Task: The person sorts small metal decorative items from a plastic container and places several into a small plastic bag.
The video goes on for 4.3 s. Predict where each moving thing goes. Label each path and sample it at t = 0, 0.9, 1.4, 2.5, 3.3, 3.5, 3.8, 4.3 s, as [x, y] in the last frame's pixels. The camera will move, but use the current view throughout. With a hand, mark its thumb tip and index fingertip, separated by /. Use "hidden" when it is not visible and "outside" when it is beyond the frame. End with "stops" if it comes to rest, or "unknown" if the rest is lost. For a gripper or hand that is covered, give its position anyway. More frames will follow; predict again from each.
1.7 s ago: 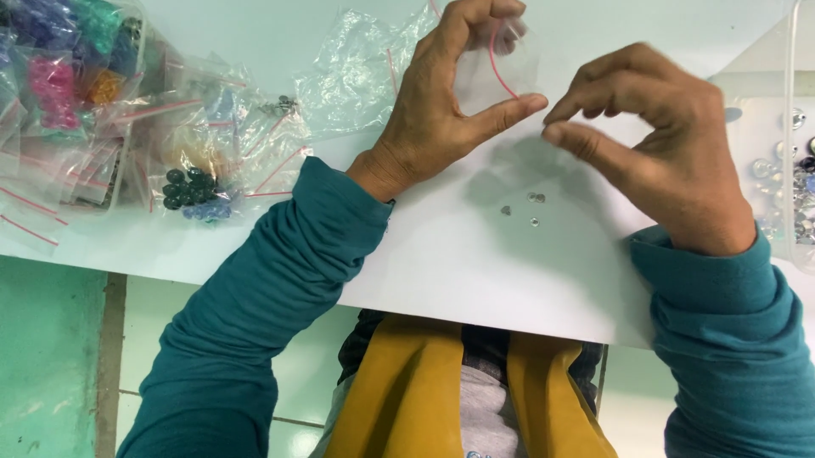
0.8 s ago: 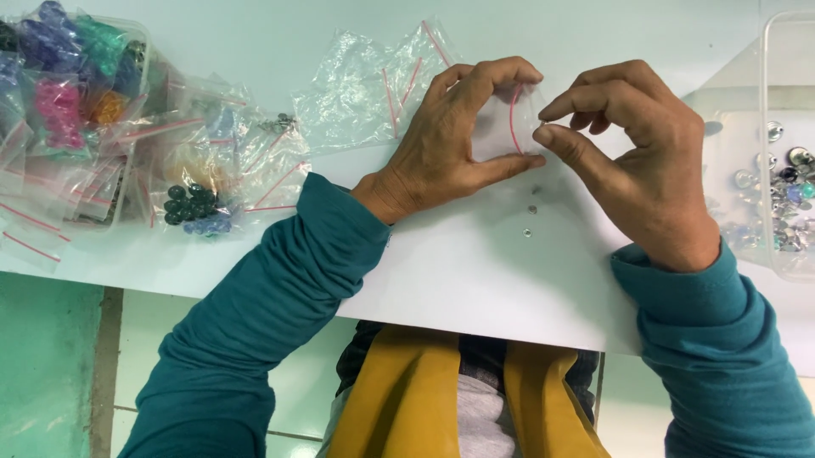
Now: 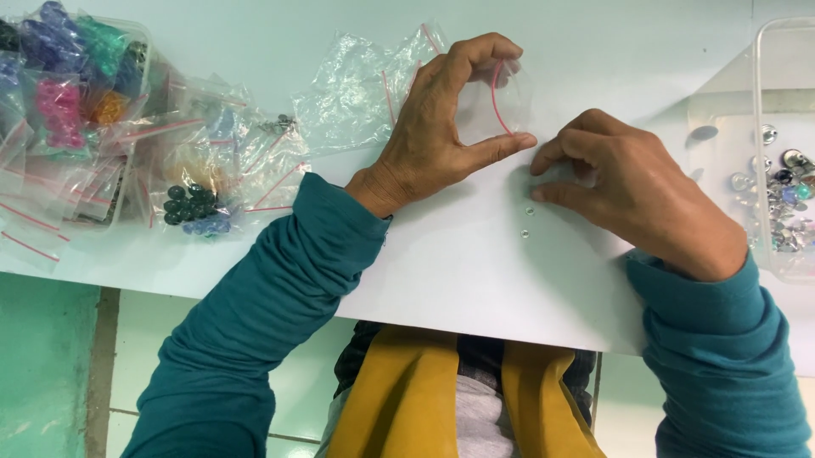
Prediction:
small clear zip bag with red seal: [499, 99] [503, 112] [503, 112] [482, 92] [529, 89] [519, 60] [530, 70] [563, 58]
small silver stud: [530, 211] [530, 211] [532, 192] hidden hidden hidden hidden hidden
small silver stud: [525, 234] [525, 234] [525, 234] [515, 218] hidden hidden hidden hidden
left hand: [534, 143]/[512, 58] [538, 157]/[522, 74] [531, 156]/[519, 76] [521, 139]/[498, 50] [559, 140]/[562, 38] [513, 73]/[550, 26] [521, 35]/[576, 16] [524, 81]/[531, 74]
right hand: [543, 197]/[538, 172] [543, 178]/[548, 161] [537, 194]/[536, 183] [526, 216]/[523, 209] [591, 69]/[601, 40] [563, 83]/[577, 46] [533, 99]/[542, 101] [543, 101]/[553, 98]

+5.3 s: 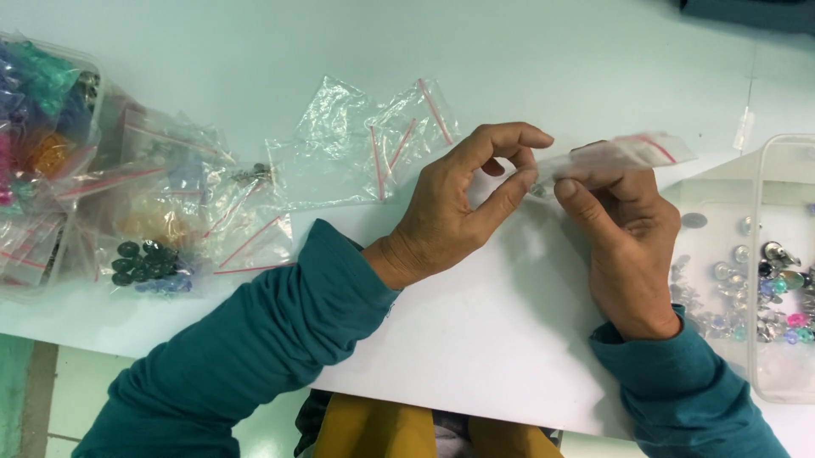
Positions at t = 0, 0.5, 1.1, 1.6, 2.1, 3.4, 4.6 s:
small clear zip bag with red seal: [601, 160] [599, 146] [591, 157] [594, 137] [584, 164] [530, 193] [379, 201]
left hand: [528, 177]/[541, 145] [538, 194]/[543, 140] [539, 199]/[551, 154] [537, 184]/[538, 134] [535, 206]/[556, 160] [556, 225]/[551, 177] [151, 312]/[129, 288]
right hand: [565, 190]/[571, 180] [571, 183]/[569, 181] [574, 180]/[570, 186] [557, 189]/[562, 190] [560, 191]/[567, 191] [565, 201]/[566, 192] [392, 223]/[386, 206]

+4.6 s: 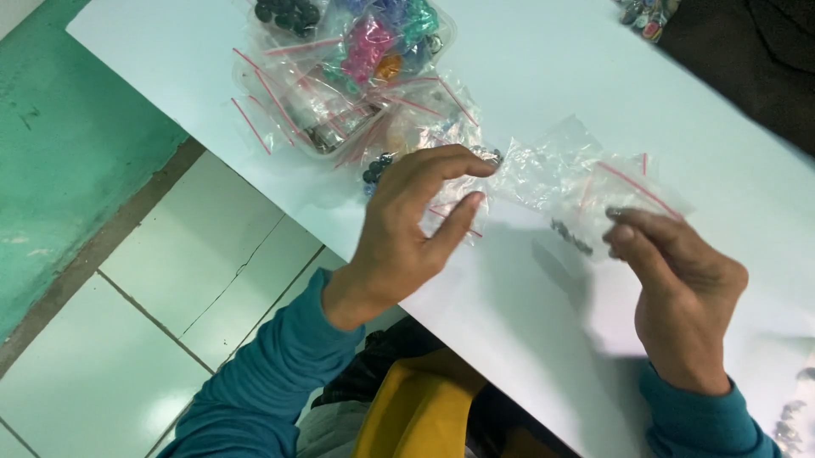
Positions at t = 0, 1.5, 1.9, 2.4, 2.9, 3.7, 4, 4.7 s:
left hand: [476, 195]/[485, 171] outside outside outside outside outside outside [769, 286]/[757, 298]
right hand: [618, 233]/[618, 218] outside outside outside outside outside outside outside

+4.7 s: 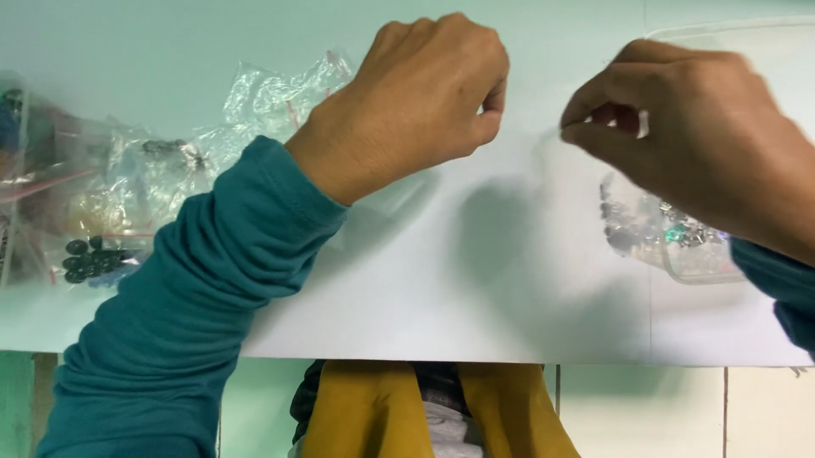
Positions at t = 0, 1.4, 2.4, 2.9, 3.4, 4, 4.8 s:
silver spike stud: [562, 131] [482, 131] stops
silver spike stud: hidden hidden hidden hidden [740, 133] [482, 165] hidden
left hand: [471, 106]/[474, 122] [683, 142]/[689, 159] [672, 137]/[685, 142] [673, 131]/[682, 150] unknown
right hand: [574, 130]/[571, 126] [708, 164]/[731, 166] [707, 158]/[689, 163] [725, 151]/[719, 153] [752, 142]/[733, 141] [496, 168]/[491, 161] [750, 163]/[762, 150]

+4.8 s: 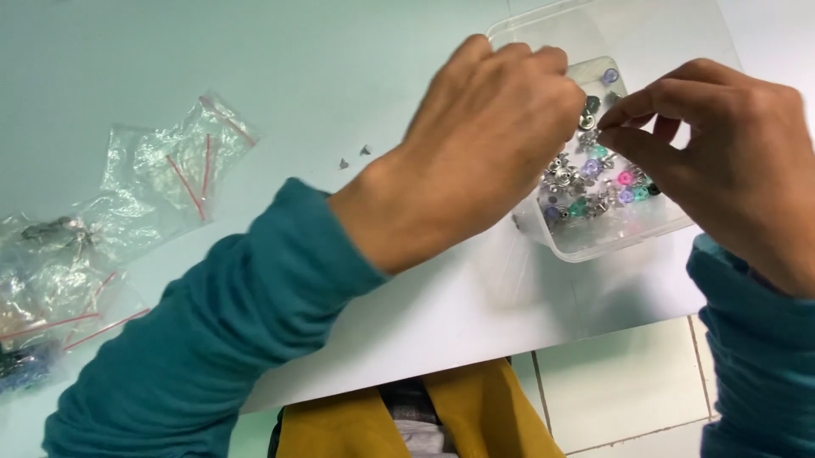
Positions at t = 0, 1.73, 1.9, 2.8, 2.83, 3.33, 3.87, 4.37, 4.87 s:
silver spike stud: hidden hidden [597, 136] [374, 204] [375, 207] hidden hidden hidden hidden
right hand: [600, 134]/[607, 120] [596, 101]/[628, 131] [602, 140]/[596, 145] [389, 199]/[386, 192] [389, 201]/[386, 191] [581, 163]/[594, 141] [603, 145]/[617, 147] [588, 139]/[611, 145] [527, 203]/[527, 199]

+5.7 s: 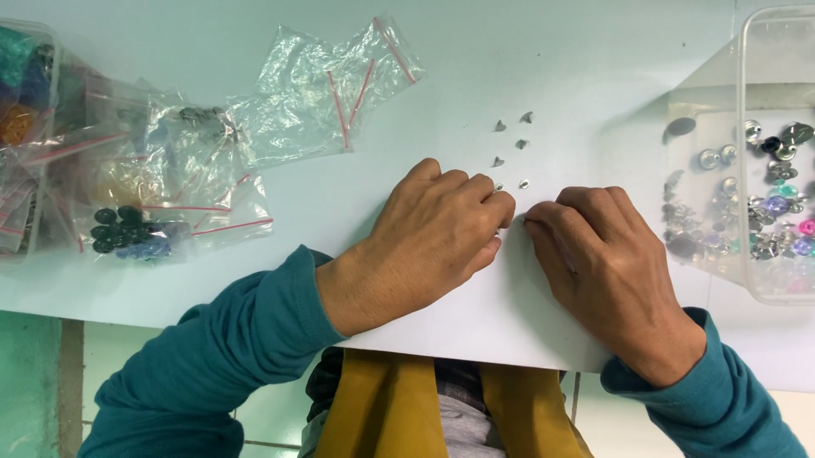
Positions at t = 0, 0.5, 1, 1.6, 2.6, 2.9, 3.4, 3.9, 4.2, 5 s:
silver spike stud: hidden hidden hidden hidden hidden hidden hidden hidden [780, 147] [525, 241]
left hand: [492, 233]/[488, 222] [463, 178]/[458, 180] [481, 181]/[477, 176] [798, 208]/[809, 194] [775, 148]/[781, 168] [729, 113]/[754, 122] [801, 117]/[791, 100] [752, 100]/[760, 107] [741, 100]/[776, 101] [426, 242]/[447, 280]
right hand: [539, 220]/[537, 211] [561, 217]/[564, 203] [577, 240]/[572, 225] [785, 342]/[783, 309] outside [807, 167]/[792, 169] outside [806, 177]/[773, 179] [806, 151]/[798, 153] [539, 247]/[540, 242]

